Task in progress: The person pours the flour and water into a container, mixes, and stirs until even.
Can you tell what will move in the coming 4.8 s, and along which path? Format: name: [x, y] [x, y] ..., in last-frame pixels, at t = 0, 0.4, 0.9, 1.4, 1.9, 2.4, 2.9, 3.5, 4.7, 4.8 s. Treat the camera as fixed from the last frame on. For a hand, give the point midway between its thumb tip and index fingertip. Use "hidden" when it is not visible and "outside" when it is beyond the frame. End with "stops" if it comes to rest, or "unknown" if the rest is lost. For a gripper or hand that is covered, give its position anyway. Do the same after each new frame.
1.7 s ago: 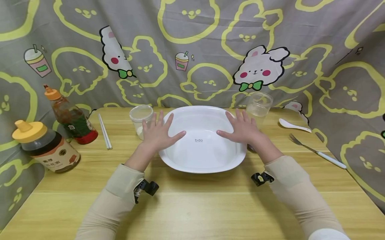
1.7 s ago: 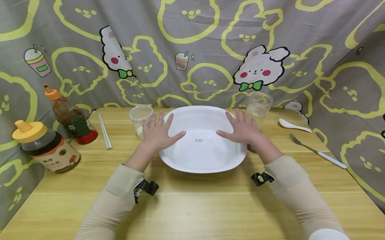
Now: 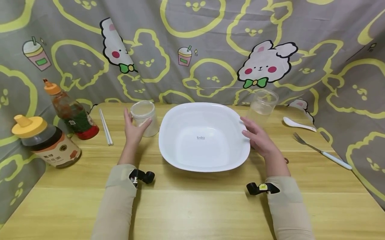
small clear jar of flour: [145, 118] [145, 118] [145, 118] [144, 118] [145, 110] [154, 102] [169, 102] [178, 104] [183, 107] [183, 107]
left hand: [137, 113] [141, 114] [143, 116] [144, 117] [143, 110] [152, 103] [165, 102] [176, 104] [184, 107] [184, 107]

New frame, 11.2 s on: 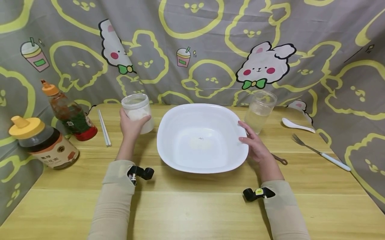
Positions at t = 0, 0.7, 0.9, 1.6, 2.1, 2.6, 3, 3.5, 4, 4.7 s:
left hand: [136, 110] [139, 118] [140, 118] unknown
right hand: [241, 129] [240, 129] [240, 129] [240, 129] [241, 129] [241, 129] [241, 129] [241, 129] [258, 121] [262, 111]

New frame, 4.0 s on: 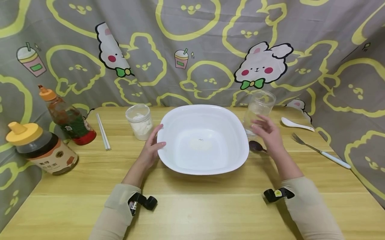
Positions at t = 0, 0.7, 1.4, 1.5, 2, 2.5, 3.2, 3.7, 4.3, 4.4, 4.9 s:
tall clear water cup: [259, 112] [259, 113] [259, 113] [259, 112] [256, 110] [249, 112] [243, 112] [243, 112] [240, 111] stops
right hand: [257, 121] [261, 111] [259, 111] [260, 110] [258, 107] [251, 111] [246, 113] [244, 113] [240, 112] stops

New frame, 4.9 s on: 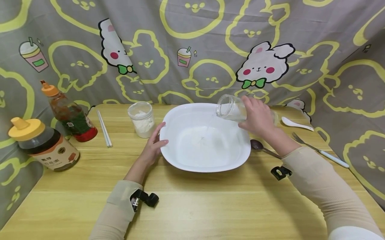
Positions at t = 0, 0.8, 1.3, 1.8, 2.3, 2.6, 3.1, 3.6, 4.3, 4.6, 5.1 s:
tall clear water cup: [242, 110] [241, 109] [241, 109] [242, 108] [242, 108] [242, 108] [241, 109] [241, 108] [268, 103] [267, 108] [262, 113]
right hand: [242, 111] [242, 109] [242, 109] [243, 108] [243, 109] [242, 109] [242, 109] [242, 108] [267, 99] [270, 102] [263, 109]

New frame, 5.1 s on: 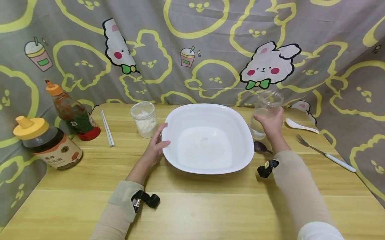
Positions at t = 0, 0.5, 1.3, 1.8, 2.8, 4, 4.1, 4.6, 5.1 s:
brown long-handled spoon: [268, 151] [268, 151] [268, 151] [268, 151] [273, 153] [281, 141] [283, 134] [251, 121] [221, 128]
right hand: [267, 110] [268, 111] [287, 142] [291, 157] [288, 161] [299, 150] [301, 144] [269, 126] [233, 126]

